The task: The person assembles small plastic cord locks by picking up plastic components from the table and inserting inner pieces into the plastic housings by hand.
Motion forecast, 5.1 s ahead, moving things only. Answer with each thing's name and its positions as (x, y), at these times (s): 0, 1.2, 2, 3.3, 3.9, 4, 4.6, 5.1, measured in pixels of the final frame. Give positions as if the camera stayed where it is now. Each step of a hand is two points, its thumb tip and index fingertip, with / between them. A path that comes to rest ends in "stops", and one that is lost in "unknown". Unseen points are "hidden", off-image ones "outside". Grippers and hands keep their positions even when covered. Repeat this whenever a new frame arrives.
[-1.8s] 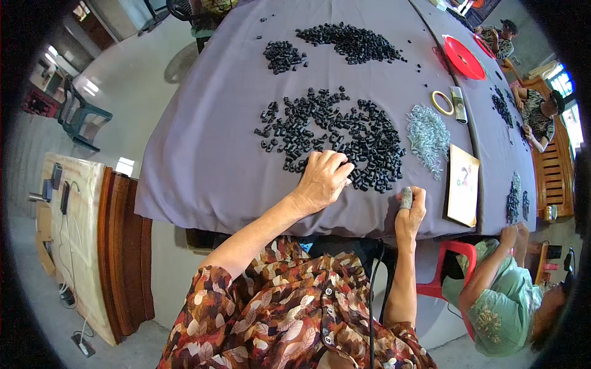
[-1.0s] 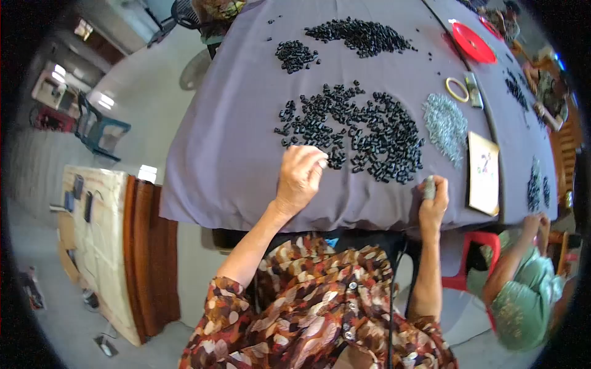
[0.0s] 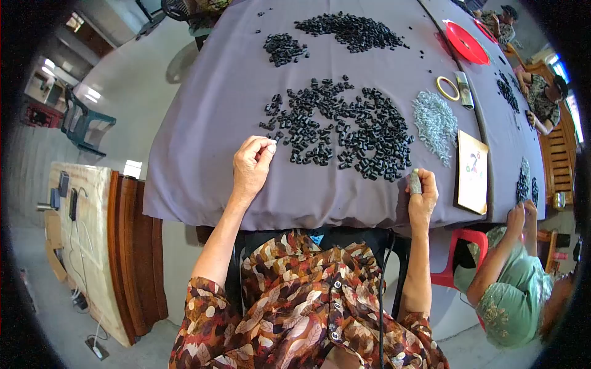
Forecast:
black plastic cord lock housing: hidden (273, 139) hidden (277, 142) (277, 145) (276, 145) (272, 141) (296, 151)
left hand: (272, 146)/(272, 144) (276, 143)/(273, 136) (277, 97)/(275, 89) (275, 147)/(277, 140) (278, 149)/(278, 143) (277, 147)/(277, 141) (271, 148)/(273, 138) (293, 155)/(297, 148)
right hand: (413, 178)/(414, 174) (414, 176)/(413, 176) (409, 179)/(410, 171) (409, 178)/(409, 172) (417, 176)/(413, 179) (416, 176)/(413, 180) (418, 178)/(416, 178) (409, 182)/(407, 188)

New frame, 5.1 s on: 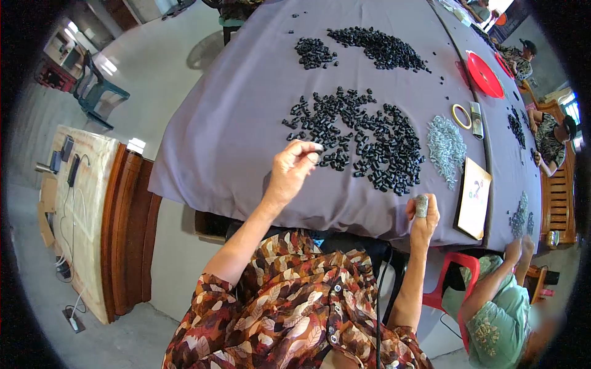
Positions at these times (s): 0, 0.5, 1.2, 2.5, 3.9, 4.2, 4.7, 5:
black plastic cord lock housing: (319, 152) (374, 184) (381, 203) (369, 188) (368, 194) (369, 195) (363, 184) (362, 187)
left hand: (316, 155)/(320, 149) (371, 184)/(375, 181) (379, 204)/(383, 201) (366, 190)/(371, 186) (366, 195)/(370, 191) (366, 197)/(371, 191) (359, 186)/(367, 181) (358, 188)/(364, 183)
right hand: (419, 197)/(415, 203) (402, 200)/(400, 202) (386, 205)/(386, 205) (382, 204)/(382, 202) (378, 206)/(379, 200) stops

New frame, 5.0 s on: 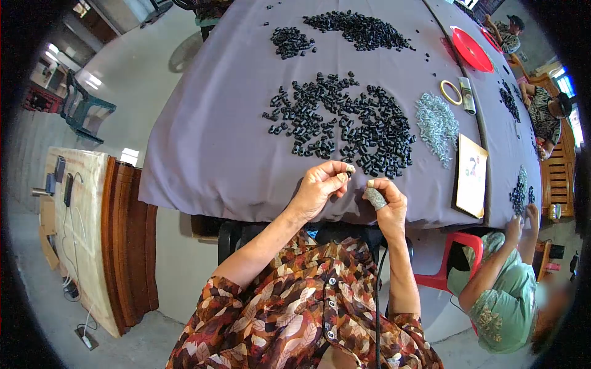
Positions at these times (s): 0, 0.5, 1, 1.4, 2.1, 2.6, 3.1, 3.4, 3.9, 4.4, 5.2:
black plastic cord lock housing: (349, 173) (343, 171) (344, 171) (345, 173) (346, 171) (345, 169) (358, 182) (361, 187) (359, 191) (359, 193) (329, 161)
left hand: (345, 175)/(351, 170) (338, 171)/(343, 169) (339, 171)/(343, 169) (340, 173)/(343, 170) (341, 173)/(344, 169) (339, 170)/(344, 166) (354, 184)/(357, 177) (356, 188)/(360, 184) (355, 190)/(359, 186) (357, 193)/(360, 189) (324, 161)/(325, 156)
right hand: (368, 192)/(368, 187) (367, 191)/(368, 186) (366, 192)/(368, 187) (367, 192)/(369, 188) (374, 188)/(374, 184) (367, 191)/(370, 185) (369, 192)/(370, 186) (368, 194)/(370, 188) (368, 198)/(368, 192) (363, 197)/(366, 193) (362, 134)/(361, 129)

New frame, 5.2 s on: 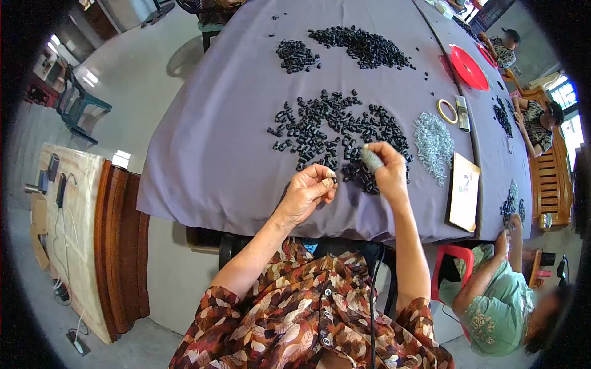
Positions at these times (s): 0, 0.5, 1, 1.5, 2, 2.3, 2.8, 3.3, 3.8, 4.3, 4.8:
black plastic cord lock housing: (334, 180) (332, 180) (334, 181) (335, 181) (347, 191) (347, 191) (345, 189) (346, 193) (346, 193) (345, 195) (342, 199)
black plastic cord lock plunger: hidden hidden hidden (356, 181) (351, 192) (351, 191) (349, 191) (348, 194) hidden hidden hidden
left hand: (329, 180)/(330, 175) (328, 181)/(329, 176) (331, 180)/(333, 178) (332, 181)/(334, 178) (343, 189)/(345, 187) (342, 190)/(345, 188) (341, 189)/(345, 186) (342, 191)/(346, 190) (343, 193)/(346, 192) (343, 195)/(345, 194) (342, 200)/(344, 202)
right hand: (366, 154)/(365, 150) (355, 114)/(347, 106) (356, 112)/(350, 104) (359, 189)/(357, 180) (353, 199)/(353, 190) (354, 197)/(354, 188) (352, 196)/(352, 190) (351, 196)/(352, 193) (351, 196)/(352, 194) (349, 195)/(353, 199) (345, 199)/(351, 202)

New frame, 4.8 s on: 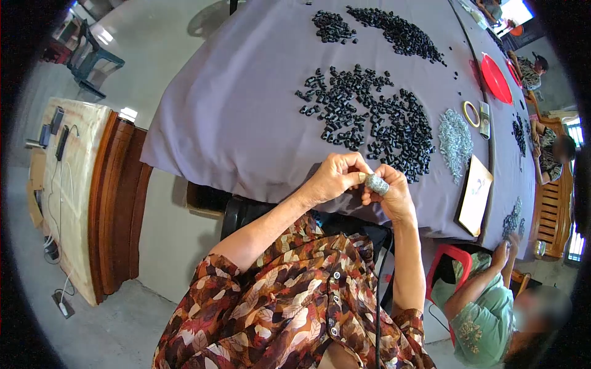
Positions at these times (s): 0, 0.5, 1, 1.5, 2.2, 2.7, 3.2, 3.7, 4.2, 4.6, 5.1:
small metal spring: hidden hidden hidden hidden hidden hidden (430, 168) (381, 176) (377, 172) hidden hidden
left hand: (367, 176)/(369, 178) (364, 170)/(365, 162) (370, 170)/(374, 163) (368, 169)/(369, 166) (365, 163)/(367, 164) (364, 162)/(365, 162) (369, 168)/(373, 168) (376, 177)/(378, 176) (373, 171)/(372, 175) (373, 172)/(371, 176) (371, 164)/(370, 172)
right hand: (370, 176)/(374, 181) (363, 177)/(367, 158) (359, 182)/(365, 173) (412, 170)/(418, 161) (444, 169)/(446, 166) (446, 169)/(444, 160) (430, 173)/(430, 170) (383, 180)/(385, 177) (377, 182)/(380, 170) (377, 182)/(380, 173) (431, 170)/(434, 165)

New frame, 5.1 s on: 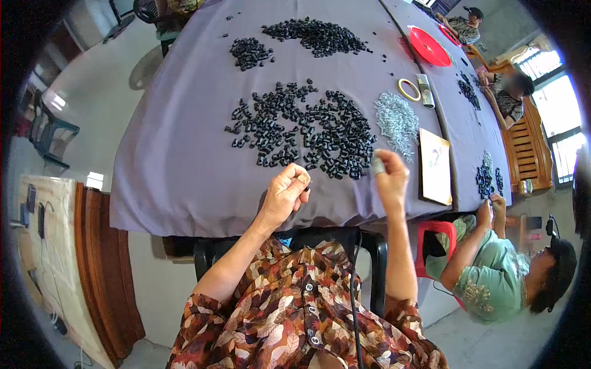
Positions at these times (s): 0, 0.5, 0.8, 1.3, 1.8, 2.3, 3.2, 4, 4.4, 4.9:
left hand: (307, 175)/(308, 183) (307, 176)/(310, 182) (298, 183)/(302, 190) (181, 256)/(184, 256) (186, 231)/(179, 220) (176, 247)/(173, 247) (234, 216)/(231, 218) (290, 162)/(291, 155) (288, 163)/(289, 155) (285, 163)/(287, 156)
right hand: (374, 160)/(376, 153) (326, 185)/(327, 177) (307, 194)/(305, 188) (335, 172)/(332, 166) (343, 177)/(343, 168) (369, 173)/(369, 168) (382, 154)/(383, 151) (355, 104)/(353, 95) (320, 96)/(319, 91) (291, 87)/(289, 82)

